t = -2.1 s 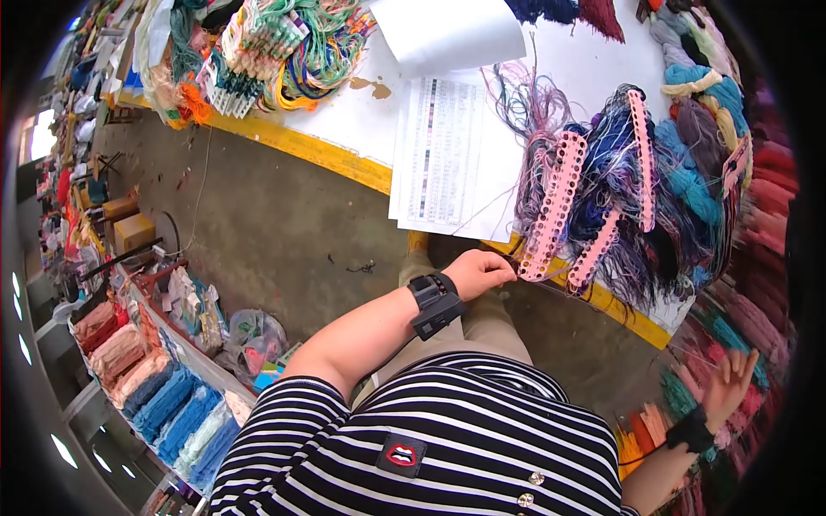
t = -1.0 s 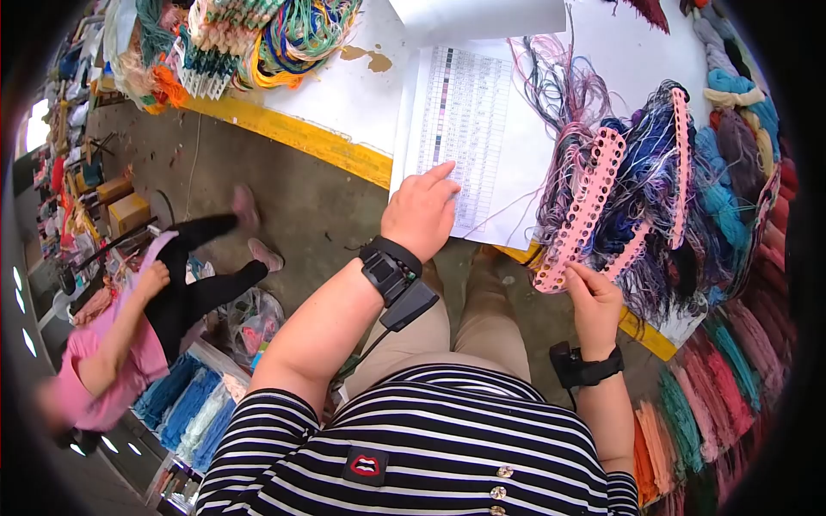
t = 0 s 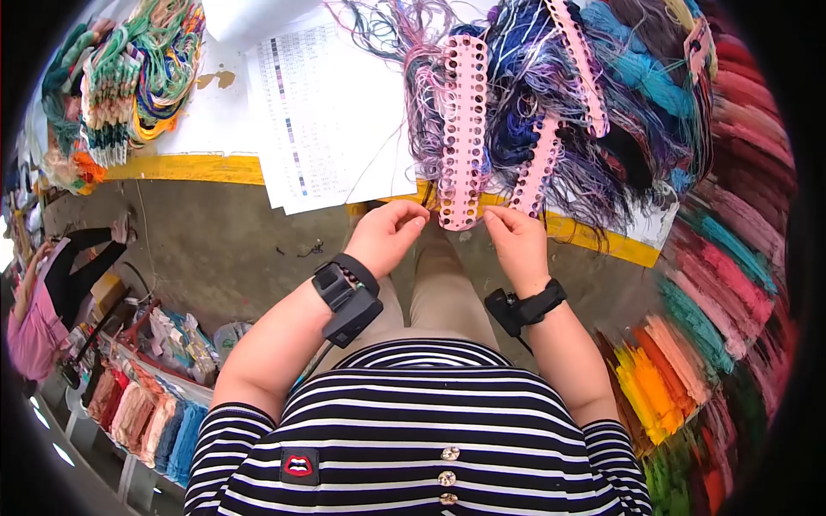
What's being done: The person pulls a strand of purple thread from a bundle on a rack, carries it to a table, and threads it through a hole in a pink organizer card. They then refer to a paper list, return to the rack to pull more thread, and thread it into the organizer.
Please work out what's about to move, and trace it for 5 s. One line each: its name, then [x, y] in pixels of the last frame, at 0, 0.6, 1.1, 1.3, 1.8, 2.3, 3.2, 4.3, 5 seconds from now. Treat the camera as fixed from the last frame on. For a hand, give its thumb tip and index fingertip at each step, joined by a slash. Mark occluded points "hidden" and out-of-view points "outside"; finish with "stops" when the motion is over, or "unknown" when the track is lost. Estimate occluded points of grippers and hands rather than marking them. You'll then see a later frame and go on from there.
long pink thread organizer card: [462, 132] [464, 136] [467, 155] [472, 154] [520, 168] [533, 152] [525, 165] [526, 150] [479, 142]
dark purple thread strand: [441, 215] [443, 209] [441, 215] hidden hidden hidden hidden [461, 183] [455, 189]
left hand: [417, 222]/[424, 217] [445, 215]/[439, 200] [446, 233]/[437, 209] [417, 169]/[408, 144] [380, 99]/[385, 96] [388, 118]/[385, 95] [412, 135]/[415, 102] [424, 204]/[423, 208] [466, 191]/[456, 169]
right hand: [488, 216]/[486, 212] [481, 217]/[477, 217] [483, 197]/[474, 199] [491, 211]/[482, 214] [545, 234]/[536, 233] [558, 216]/[549, 215] [553, 226]/[553, 231] [556, 216]/[552, 219] [506, 187]/[501, 194]

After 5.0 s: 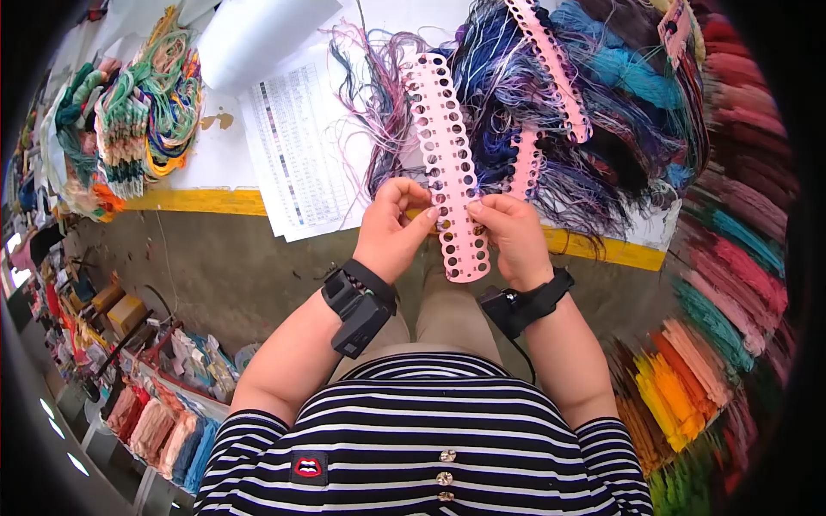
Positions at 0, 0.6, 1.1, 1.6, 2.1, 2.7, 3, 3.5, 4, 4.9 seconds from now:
dark purple thread strand: [426, 212] [431, 217] [408, 198] [431, 201] [434, 202] [429, 193] [427, 190] [419, 192] [409, 190] [390, 185]
left hand: [436, 213]/[426, 193] [441, 221]/[441, 168] [388, 200]/[385, 169] [435, 207]/[425, 186] [432, 206]/[418, 182] [431, 204]/[420, 171] [424, 201]/[416, 168] [409, 195]/[405, 171] [439, 220]/[440, 176] [371, 203]/[365, 177]
right hand: [475, 206]/[471, 213] [476, 214]/[473, 219] [477, 207]/[473, 215] [471, 208]/[464, 211] [449, 203]/[444, 202] [447, 196]/[448, 203] [446, 197]/[448, 201] [451, 198]/[451, 189] [457, 196]/[454, 191] [467, 189]/[460, 184]

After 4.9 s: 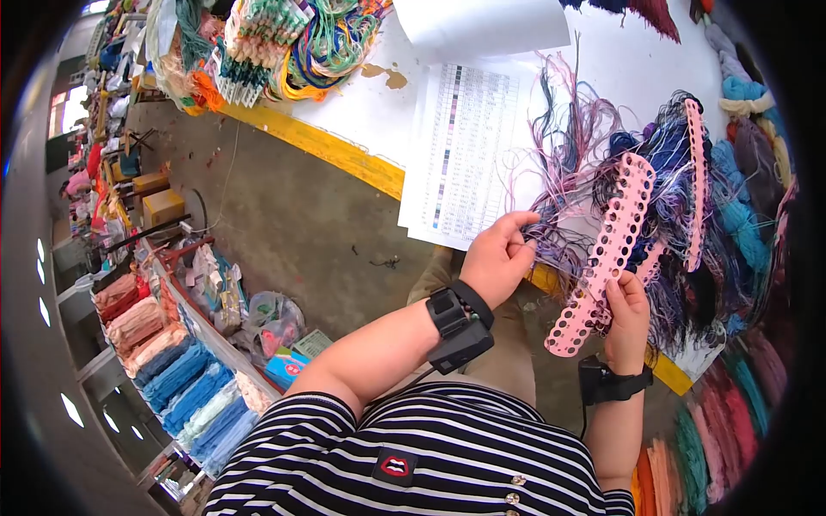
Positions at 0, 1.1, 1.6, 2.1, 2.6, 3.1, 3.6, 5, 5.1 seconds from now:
long pink thread organizer card: [609, 255] [611, 225] [605, 221] stops
left hand: [533, 252]/[536, 223] [387, 222]/[387, 216] [455, 181]/[456, 165] [450, 195]/[455, 168] [451, 199]/[455, 167] [449, 198]/[455, 165] [446, 198]/[454, 165] [201, 441]/[230, 465] [206, 468]/[236, 494]
right hand: [614, 281]/[609, 273] [610, 249]/[609, 244] [601, 252]/[613, 247] [599, 251]/[612, 246] [599, 249]/[612, 244] [606, 255]/[622, 244] [590, 231]/[611, 222] [488, 246]/[494, 222] [481, 252]/[486, 229]

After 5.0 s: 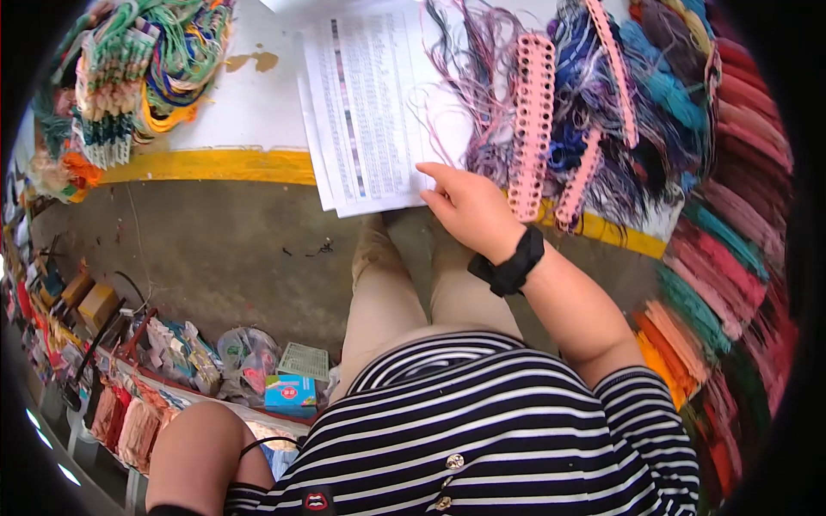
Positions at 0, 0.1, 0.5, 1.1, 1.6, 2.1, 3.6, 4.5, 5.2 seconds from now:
left hand: outside outside outside outside outside outside outside [332, 414]/[336, 404] [335, 421]/[336, 410]
right hand: [430, 193]/[425, 167] [425, 202]/[419, 177] [405, 200]/[399, 161] [403, 188]/[396, 146] [405, 192]/[398, 154] [404, 195]/[394, 160] [399, 201]/[377, 167] [419, 222]/[385, 188] [407, 247]/[386, 214]

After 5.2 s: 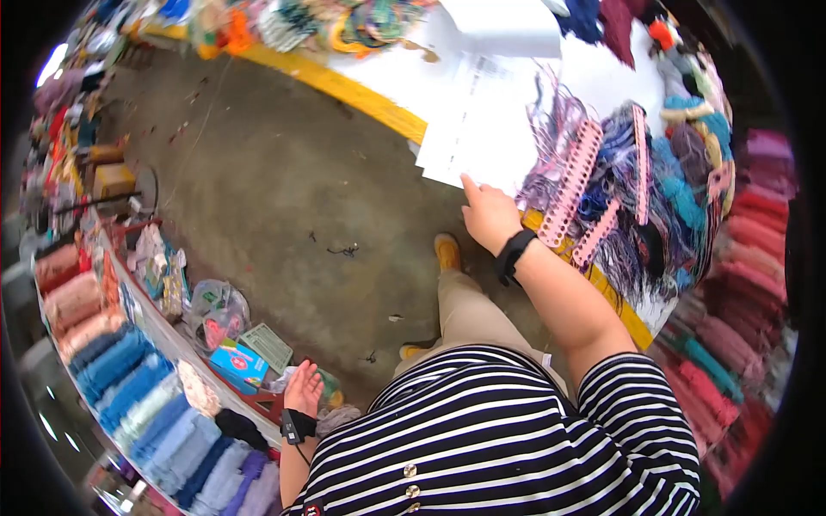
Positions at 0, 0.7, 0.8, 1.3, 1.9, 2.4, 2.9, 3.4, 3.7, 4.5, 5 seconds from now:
light purple thread strand: hidden hidden hidden hidden hidden outside outside [248, 512] [256, 451] [366, 508] [439, 389]
left hand: [300, 370]/[305, 362] [289, 498]/[289, 492] [284, 515]/[283, 512] outside outside outside outside outside outside [363, 505]/[370, 499] [413, 373]/[423, 370]
right hand: [469, 209]/[467, 178] [267, 488]/[268, 481] [261, 495]/[263, 488] outside outside outside outside [234, 508]/[235, 508] [231, 445]/[232, 447] outside/[376, 513] [468, 412]/[469, 409]

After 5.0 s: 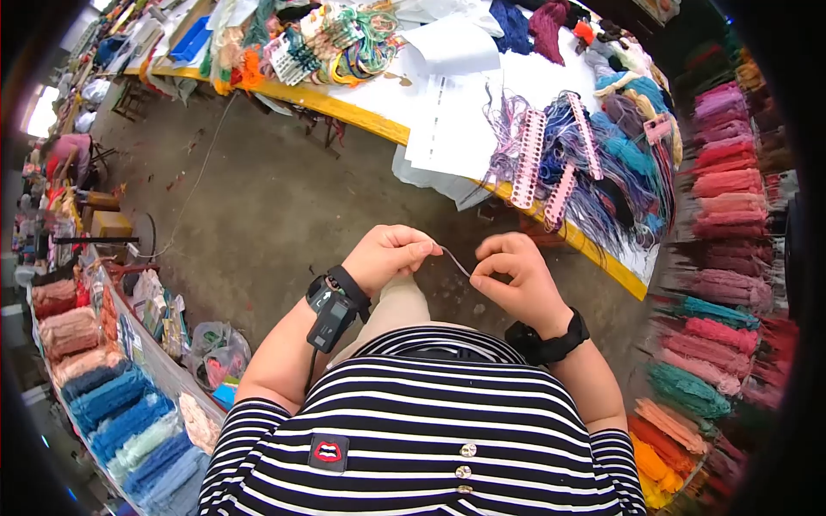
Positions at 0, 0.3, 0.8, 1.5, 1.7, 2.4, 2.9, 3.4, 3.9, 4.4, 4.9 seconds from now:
light purple thread strand: [454, 261] [441, 167] [549, 241] [514, 194] [516, 191] [517, 192] [522, 190] [503, 178] [519, 191] [517, 193] [497, 184]
left hand: [430, 246]/[438, 251] [447, 177]/[457, 187] [464, 201]/[470, 200] [510, 183]/[513, 186] [513, 183]/[512, 183] [519, 186]/[514, 182] [523, 204]/[531, 189] [483, 172]/[479, 162] [510, 190]/[503, 185] [516, 196]/[517, 192] [484, 182]/[479, 176]
right hand: [484, 279]/[484, 277] [464, 154]/[462, 159] [646, 223]/[647, 227] [535, 194]/[533, 199] [537, 191]/[533, 195] [533, 189]/[530, 196] [544, 184]/[542, 188] [538, 187]/[538, 192] [542, 192]/[539, 193] [526, 187]/[521, 192] [517, 194]/[513, 199]

